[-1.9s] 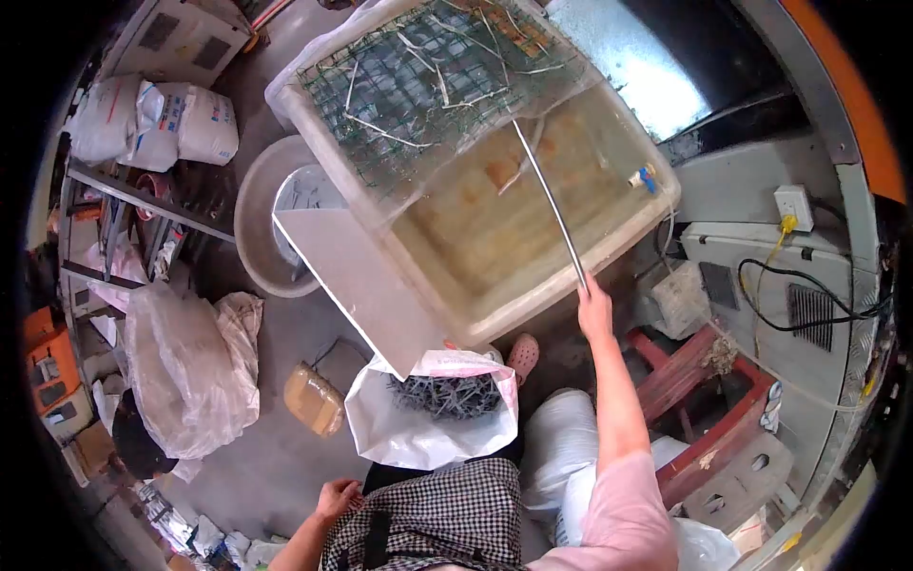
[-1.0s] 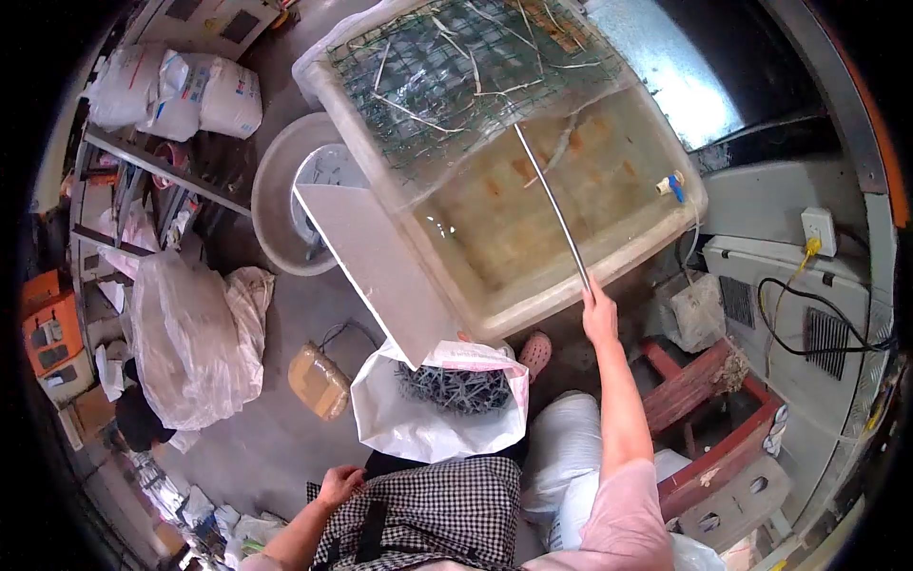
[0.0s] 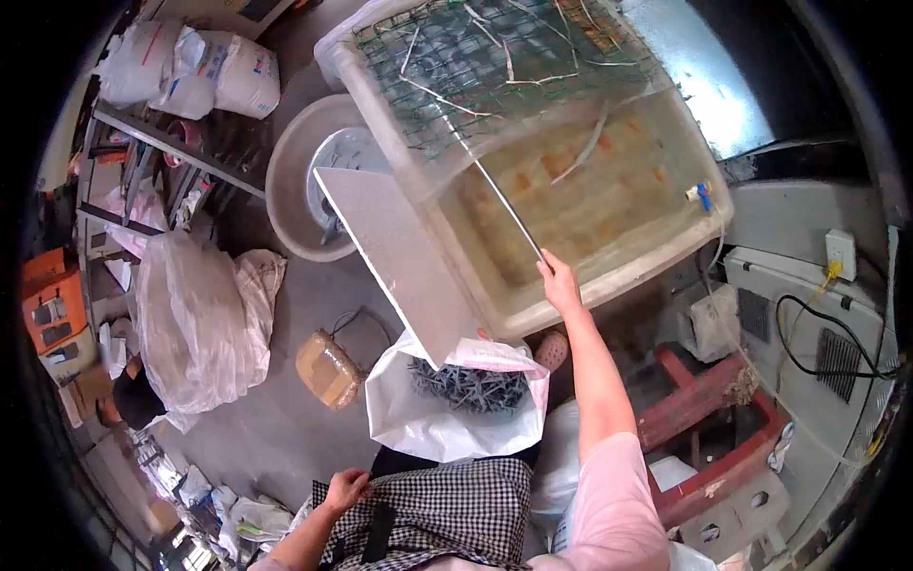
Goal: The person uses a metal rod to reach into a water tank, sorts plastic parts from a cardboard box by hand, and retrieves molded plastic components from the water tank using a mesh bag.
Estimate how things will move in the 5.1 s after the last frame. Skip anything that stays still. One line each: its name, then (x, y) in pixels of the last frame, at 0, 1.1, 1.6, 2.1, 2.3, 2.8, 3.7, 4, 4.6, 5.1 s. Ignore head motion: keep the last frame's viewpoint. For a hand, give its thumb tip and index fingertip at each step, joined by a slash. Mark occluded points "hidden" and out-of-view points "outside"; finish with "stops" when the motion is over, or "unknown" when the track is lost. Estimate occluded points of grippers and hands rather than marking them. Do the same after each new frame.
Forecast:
long metal rod: (492, 186) (519, 249) (462, 255) (462, 255) (462, 255) hidden hidden hidden hidden hidden
large plastic-lined sack: (203, 321) (203, 321) (203, 321) (203, 321) (203, 321) (203, 321) (178, 332) (148, 344) (186, 317) (229, 313)
left hand: (366, 476)/(368, 478) (318, 479)/(322, 479) (278, 481)/(278, 483) (283, 529)/(288, 529) (264, 509)/(270, 510) (188, 440)/(189, 439) (152, 378)/(157, 384) (130, 394)/(134, 396) (156, 349)/(149, 337) (189, 362)/(189, 348)
right hand: (542, 263)/(545, 251) (575, 380)/(595, 355) (466, 498)/(476, 485) (396, 499)/(397, 488) (372, 489)/(375, 480) (214, 380)/(222, 365) (143, 358)/(147, 354) (115, 365)/(116, 354) (164, 314)/(154, 302) (210, 296)/(208, 279)

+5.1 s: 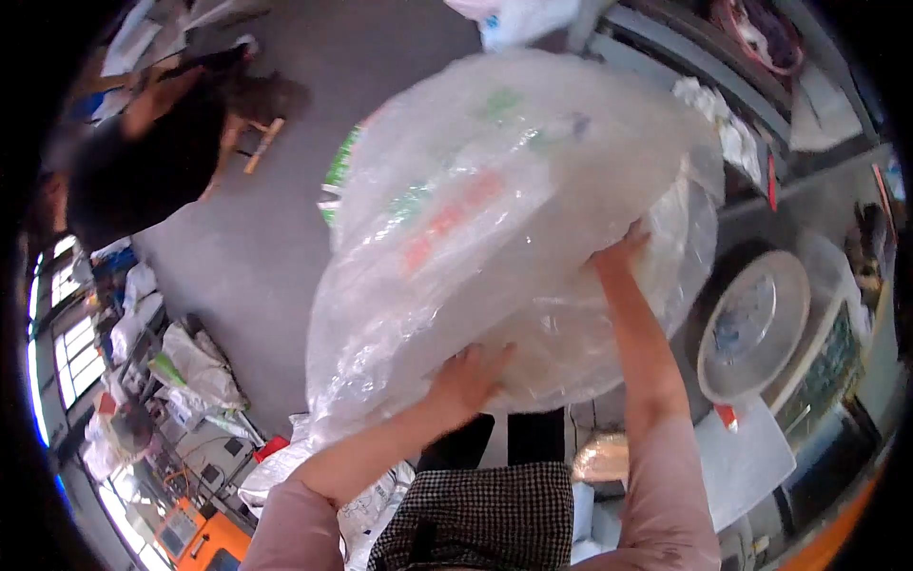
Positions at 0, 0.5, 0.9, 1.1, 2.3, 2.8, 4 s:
large plastic-lined sack: (514, 250) (474, 225) (478, 233) (480, 233) (467, 208) stops
left hand: (495, 395)/(495, 347) (392, 184)/(365, 134) (417, 304)/(396, 233) (227, 218)/(192, 156) (428, 535)/(420, 504) unknown
right hand: (588, 262)/(604, 227) (565, 303)/(564, 256) (526, 119)/(552, 75) (519, 161)/(537, 147) (623, 559)/(625, 556) (785, 506)/(784, 508) (857, 427)/(860, 409)

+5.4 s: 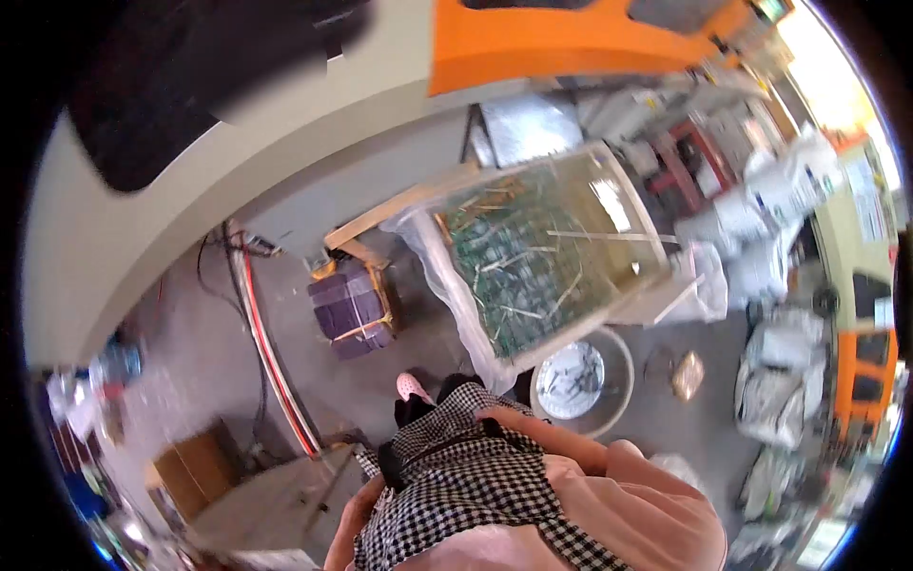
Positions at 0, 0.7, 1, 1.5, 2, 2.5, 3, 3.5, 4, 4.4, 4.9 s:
white mesh bag: (449, 297) (449, 297) (449, 297) (449, 297) (471, 350) (501, 331) (530, 319) stops
green wire grid: (514, 264) (514, 264) (514, 264) (514, 264) (514, 264) (524, 257) (537, 248) stops
left hand: (391, 470)/(397, 471) (409, 324)/(402, 322) (399, 294)/(395, 284) (470, 299)/(471, 294) (473, 302)/(474, 300) (464, 332)/(478, 339) (500, 293)/(509, 291) (507, 288)/(510, 285) stops
right hand: (480, 416)/(475, 417) (467, 374)/(470, 376) (414, 383)/(410, 382) (462, 377)/(456, 377) (486, 378)/(496, 384) (532, 371)/(530, 369) (513, 348)/(516, 356) (512, 336)/(523, 339) (508, 334)/(519, 331) (519, 327)/(529, 321) (507, 336)/(517, 323)

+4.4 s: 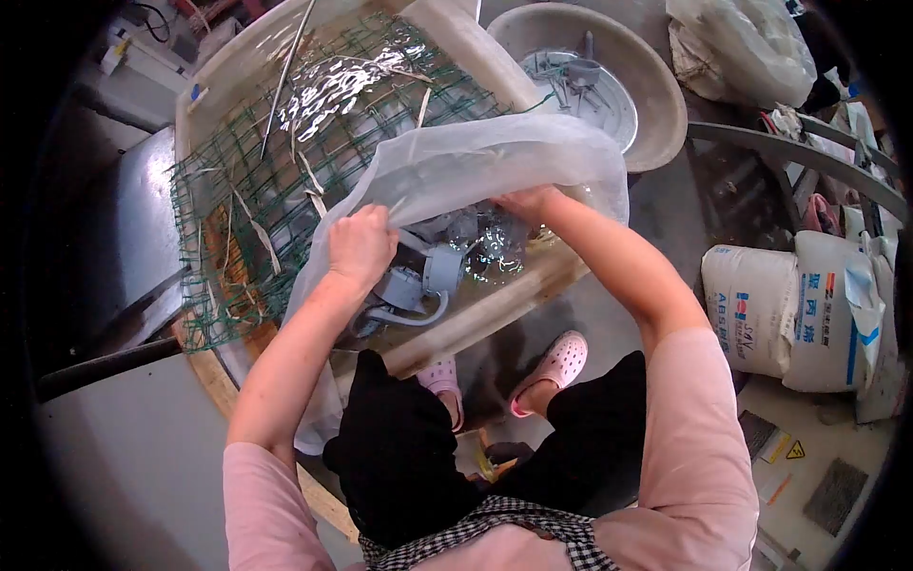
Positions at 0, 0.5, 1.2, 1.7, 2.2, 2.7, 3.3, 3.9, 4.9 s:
white mesh bag: (464, 160) (469, 159) (468, 158) (462, 152) (451, 166) (477, 161) (465, 180) (505, 149) (502, 149)
green wire grid: (317, 164) (317, 157) (309, 155) (309, 151) (306, 153) (314, 152) (293, 186) (301, 142) (302, 143)
gray plastic handled ring: hidden (485, 239) (487, 251) (476, 248) (517, 93) (514, 39) (608, 115) stops
left hand: (389, 231)/(379, 225) (390, 233)/(379, 224) (391, 232)/(380, 222) (388, 230)/(381, 221) (389, 234)/(385, 226) (396, 231)/(386, 222) (368, 258)/(360, 250) (380, 233)/(375, 226) (375, 233)/(370, 229)
right hand: (494, 195)/(479, 171) (513, 221)/(482, 199) (532, 249)/(495, 214) (546, 227)/(518, 179) (555, 92)/(535, 93) (553, 28)/(534, 42) (558, 56)/(576, 51) (448, 253)/(427, 215) (444, 268)/(416, 251)

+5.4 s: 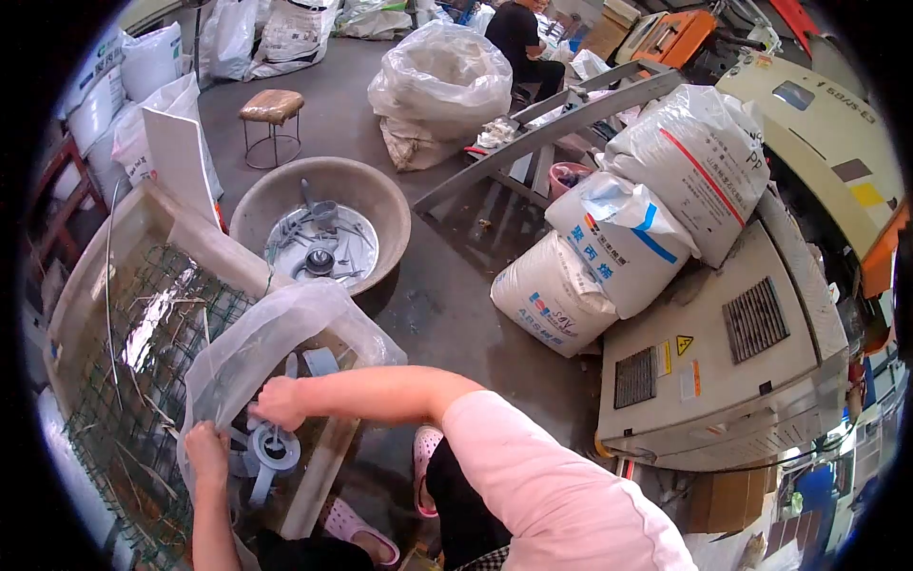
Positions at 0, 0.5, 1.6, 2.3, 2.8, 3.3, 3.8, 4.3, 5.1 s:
white mesh bag: (264, 333) (262, 316) (250, 364) (241, 371) (248, 368) (227, 381) (222, 381) (219, 377) (224, 386)
green wire grid: (143, 383) (145, 385) (149, 395) (151, 396) (151, 402) (148, 432) (143, 434) (140, 432) (144, 425)
bunch of gray plastic parts: (274, 440) (260, 407) (247, 278) (287, 261) stops
gray plastic handled ring: hidden hidden hidden (234, 307) (209, 291) hidden hidden hidden hidden
pair of gray plastic handled rings: hidden hidden (260, 462) (260, 462) (260, 462) (260, 462) (261, 461) (267, 416) (277, 378)
right hand: (287, 420)/(268, 410) (274, 386)/(248, 372) (277, 222)/(271, 229) (253, 311)/(250, 273) (247, 254)/(251, 251) (261, 453)/(252, 420) (264, 468)/(266, 449) (284, 415)/(276, 400) (305, 353)/(297, 348)

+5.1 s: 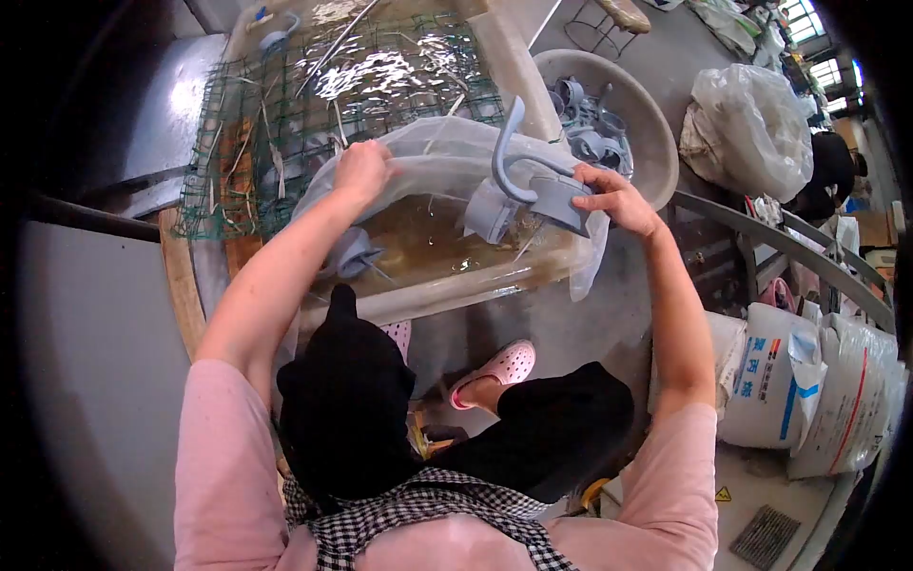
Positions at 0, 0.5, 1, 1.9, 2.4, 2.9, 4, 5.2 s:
white mesh bag: (449, 154) (432, 152) (468, 160) (472, 151) (471, 155) (465, 155) (463, 146) (470, 153)
green wire grid: (331, 111) (338, 108) (338, 112) (349, 112) (341, 108) (340, 108) (335, 111) (346, 109)
pair of gray plastic handled rings: (525, 197) (518, 182) (556, 95) hidden hidden hidden hidden hidden
gray plastic handled ring: hidden hidden (509, 208) (497, 207) (475, 223) (553, 123) hidden hidden
gray plastic handled ring: hidden hidden hidden hidden hidden hidden (455, 215) (469, 229)
right hand: (575, 206)/(569, 195) (587, 176)/(569, 165) (613, 141)/(614, 131) (525, 186)/(525, 169) (505, 235)/(523, 217) (568, 154)/(573, 175) (466, 218)/(480, 183) (509, 213)/(509, 201)

